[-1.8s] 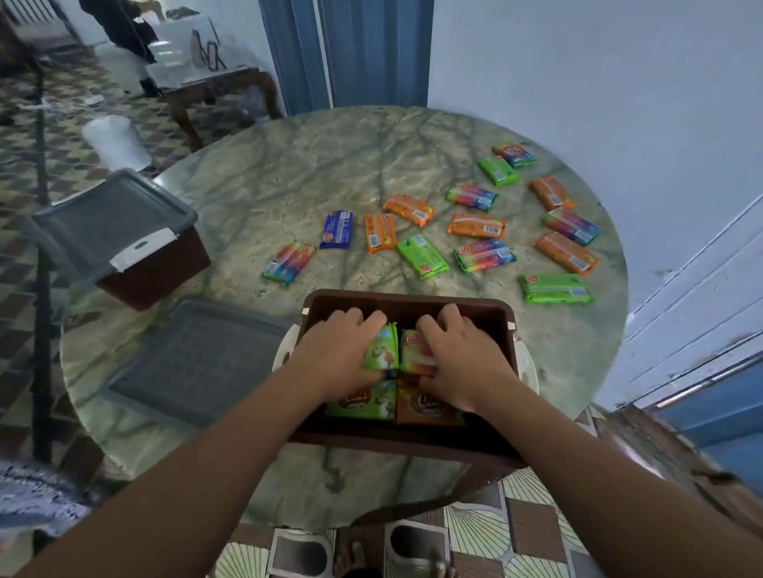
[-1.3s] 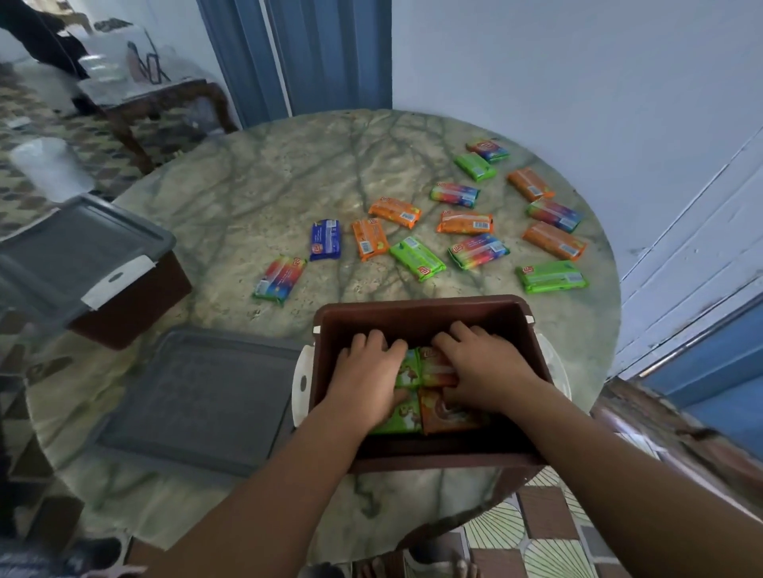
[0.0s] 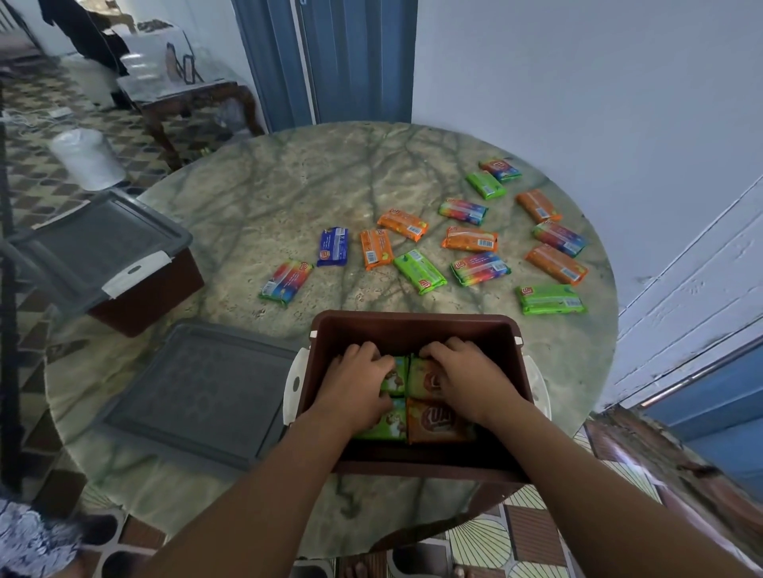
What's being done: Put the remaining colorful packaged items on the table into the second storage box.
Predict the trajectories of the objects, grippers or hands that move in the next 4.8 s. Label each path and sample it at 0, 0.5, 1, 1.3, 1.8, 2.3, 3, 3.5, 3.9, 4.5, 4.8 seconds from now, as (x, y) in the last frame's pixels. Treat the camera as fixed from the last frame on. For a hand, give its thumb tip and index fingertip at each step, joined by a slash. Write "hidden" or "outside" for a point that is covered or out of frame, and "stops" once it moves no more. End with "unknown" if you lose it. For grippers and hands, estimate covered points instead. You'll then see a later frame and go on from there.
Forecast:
open brown storage box: (415, 396) (415, 396) (415, 396) (415, 396) (415, 396) (418, 375) (407, 340) stops
green soap packet: (393, 375) (393, 377) (393, 377) (390, 376) (368, 345) stops
rainbow soap packet: (426, 378) (424, 379) (426, 379) (424, 378) (423, 316) stops
rainbow soap packet: (286, 281) (286, 281) (286, 281) (286, 281) (286, 281) (286, 281) (286, 281) (286, 281) (286, 281) (299, 271) (298, 275)
left hand: (390, 393)/(394, 363) (389, 393)/(390, 366) (389, 392)/(388, 370) (390, 392)/(388, 375) (372, 323)/(352, 297) (375, 315)/(346, 310) (368, 289)/(336, 289) (365, 254)/(344, 283) (308, 258)/(296, 273) (307, 285)/(282, 270) (306, 286)/(280, 274)
right hand: (438, 374)/(423, 352) (432, 399)/(426, 351) (427, 390)/(425, 356) (427, 384)/(420, 355) (448, 324)/(448, 296) (439, 312)/(432, 293) (424, 283)/(416, 266) (393, 251)/(411, 268) (361, 258)/(364, 255) (355, 263)/(319, 237) (351, 257)/(319, 241)

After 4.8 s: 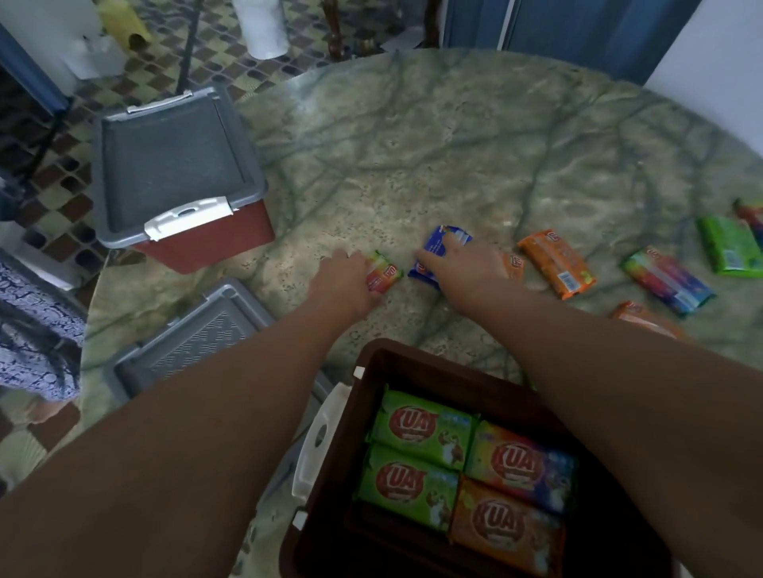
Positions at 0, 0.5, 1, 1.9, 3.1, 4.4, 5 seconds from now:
rainbow soap packet: (381, 273) (378, 272) (393, 252) (440, 488) (443, 518) (435, 499) (436, 500)
blue soap packet: (438, 251) (417, 280) (466, 280) (491, 496) (489, 510) (496, 489) (485, 528)
left hand: (382, 297)/(359, 265) (388, 302)/(359, 260) (410, 289)/(372, 239) (427, 520)/(447, 443) (447, 510)/(433, 493) (425, 537)/(454, 448) (423, 537)/(449, 461)
right hand: (456, 286)/(425, 244) (418, 302)/(420, 259) (442, 299)/(477, 262) (473, 531)/(505, 461) (465, 548)/(499, 465) (497, 499)/(486, 464) (506, 503)/(502, 493)

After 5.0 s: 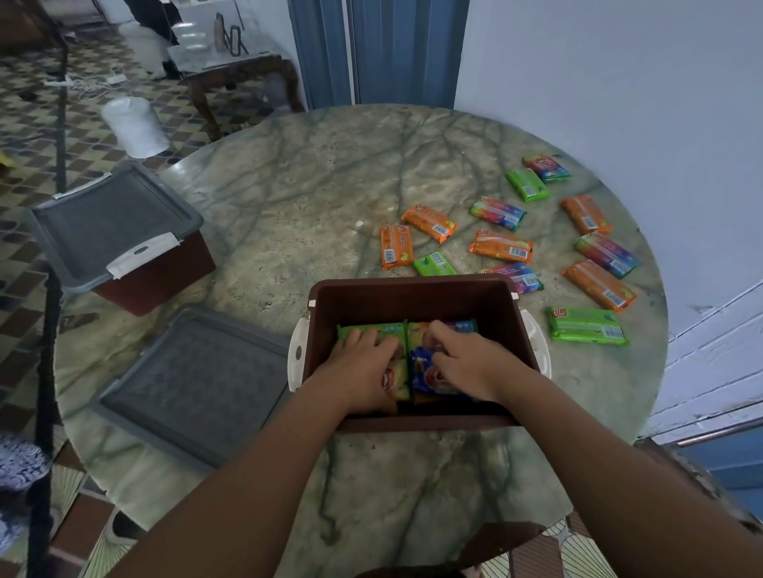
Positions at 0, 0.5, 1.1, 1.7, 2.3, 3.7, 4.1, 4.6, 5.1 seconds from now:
rainbow soap packet: (395, 378) (396, 378) (392, 380) (387, 377) (387, 380) (377, 381) stops
blue soap packet: (427, 371) (426, 372) (426, 377) (425, 377) (424, 377) (440, 381) stops
rainbow soap packet: (517, 277) (517, 277) (517, 277) (517, 277) (517, 277) (517, 277) (517, 277) (518, 289) (508, 299)
green soap packet: (587, 325) (587, 325) (587, 325) (587, 325) (587, 325) (587, 325) (587, 325) (575, 312) (574, 309)
left hand: (395, 408)/(396, 354) (396, 410)/(397, 360) (407, 360)/(387, 334) (373, 351)/(376, 329) (379, 386)/(383, 337) (428, 314)/(421, 305) (563, 277)/(555, 275) (529, 284)/(525, 273) (522, 310)/(511, 274)
right hand: (434, 351)/(431, 349) (418, 385)/(416, 348) (429, 402)/(425, 350) (431, 403)/(424, 346) (433, 403)/(423, 344) (463, 298)/(465, 299) (568, 311)/(573, 293) (574, 327)/(570, 298) (567, 334)/(571, 296)

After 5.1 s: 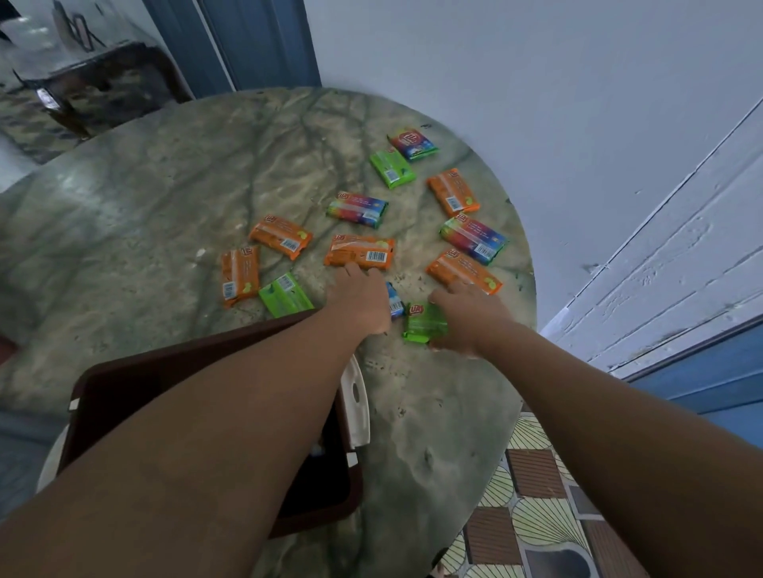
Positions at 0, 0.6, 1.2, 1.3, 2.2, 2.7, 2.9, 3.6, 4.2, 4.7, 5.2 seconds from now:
open brown storage box: (215, 435) (215, 435) (215, 435) (215, 435) (215, 435) (215, 435) (215, 435) (215, 435) (215, 435) (226, 440) (229, 410)
rainbow soap packet: (393, 300) (367, 230) (226, 368) (231, 389) (238, 390) (239, 388) (237, 391) (228, 395) (224, 397) (201, 378) (201, 378)
green soap packet: (424, 322) (391, 286) (230, 392) (236, 407) (254, 399) (258, 394) (243, 378) (260, 388) (269, 387) (283, 361) (283, 361)
left hand: (384, 325)/(369, 284) (380, 253)/(325, 221) (184, 435)/(158, 370) (185, 454)/(172, 377) (171, 401)/(190, 356) (180, 424)/(195, 387) (182, 423)/(195, 388) (179, 420)/(201, 390) (192, 422)/(208, 392) (165, 367)/(143, 334) (183, 340)/(159, 336)
right hand: (428, 347)/(433, 299) (380, 308)/(412, 266) (239, 432)/(240, 351) (249, 438)/(237, 364) (256, 428)/(245, 365) (252, 424)/(249, 373) (240, 392)/(247, 370) (237, 403)/(246, 365) (247, 419)/(241, 377) (258, 358)/(253, 317) (258, 318)/(255, 299)

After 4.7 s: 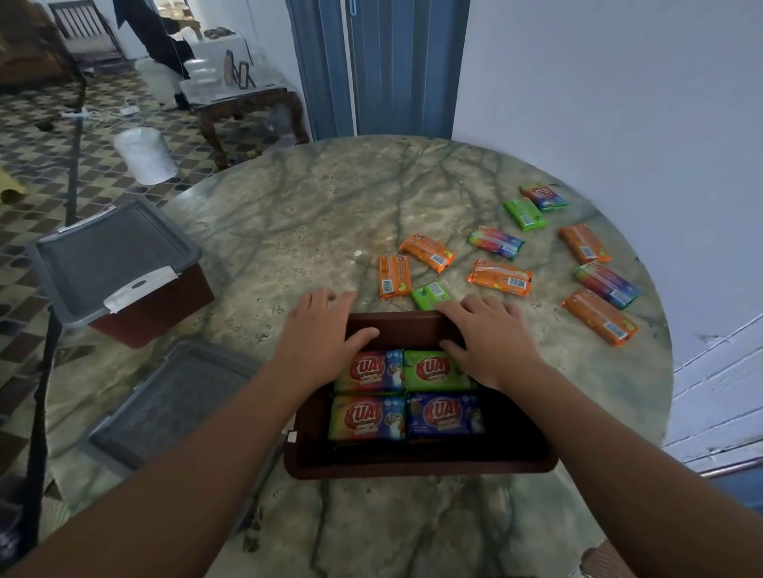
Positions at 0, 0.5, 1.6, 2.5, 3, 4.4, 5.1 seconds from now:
open brown storage box: (421, 394) (416, 374) (413, 359) stops
orange soap packet: (395, 275) (395, 275) (400, 268) (391, 258) (370, 265) (387, 366) (382, 380)
green soap packet: (430, 297) (430, 297) (425, 293) (417, 265) (421, 266) (426, 380) (426, 378)
left hand: (373, 327)/(351, 300) (375, 312)/(353, 306) (402, 264)/(393, 272) (411, 273)/(377, 256) (384, 286)/(354, 248) (378, 365)/(382, 346) (385, 399)/(385, 355)
right hand: (441, 338)/(438, 305) (441, 307)/(437, 292) (421, 289)/(445, 274) (414, 281)/(433, 246) (410, 288)/(428, 242) (426, 406)/(417, 348) (423, 400)/(417, 358)

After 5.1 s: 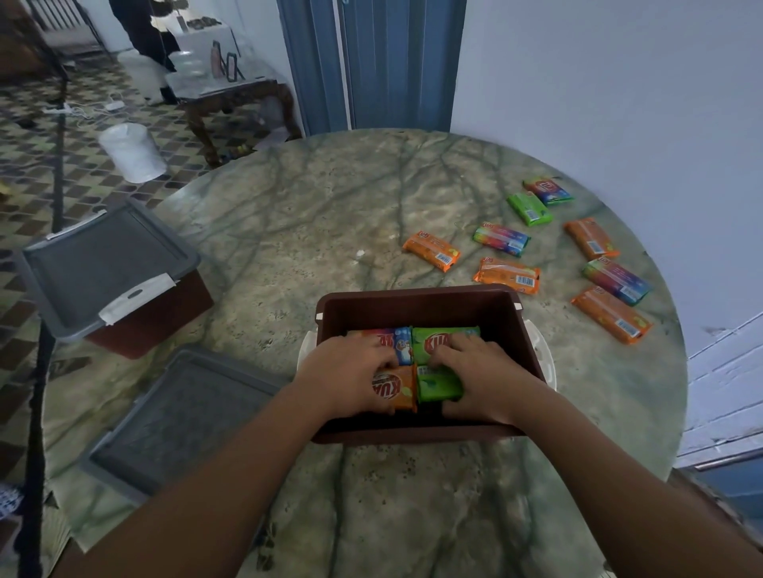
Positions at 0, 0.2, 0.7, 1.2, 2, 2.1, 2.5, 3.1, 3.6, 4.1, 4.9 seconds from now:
open brown storage box: (424, 365) (424, 365) (424, 365) (424, 365) (424, 365) (424, 365) (424, 365) (424, 365) (424, 365) (424, 365) (460, 342)
orange soap packet: (395, 387) (396, 388) (396, 388) (397, 388) (391, 373) (388, 370) (393, 383) (395, 389) (394, 387) (399, 369) (399, 369)
green soap packet: (438, 383) (434, 350) (440, 375) (447, 355) (447, 366) (447, 364) (442, 371) (444, 380) (439, 390) (473, 374) (473, 374)
left hand: (399, 407)/(396, 361) (398, 406)/(395, 361) (403, 405)/(395, 361) (401, 405)/(401, 357) (396, 355)/(389, 338) (385, 348)/(384, 324) (382, 369)/(375, 345) (394, 406)/(395, 352) (396, 403)/(395, 356) (389, 342)/(357, 323) (380, 285)/(367, 284)
right hand: (438, 407)/(428, 363) (440, 359)/(429, 336) (438, 354)/(425, 337) (449, 346)/(435, 307) (448, 345)/(445, 314) (447, 342)/(441, 311) (448, 347)/(444, 326) (446, 406)/(439, 344) (434, 417)/(446, 346) (441, 333)/(458, 316) (547, 304)/(534, 271)

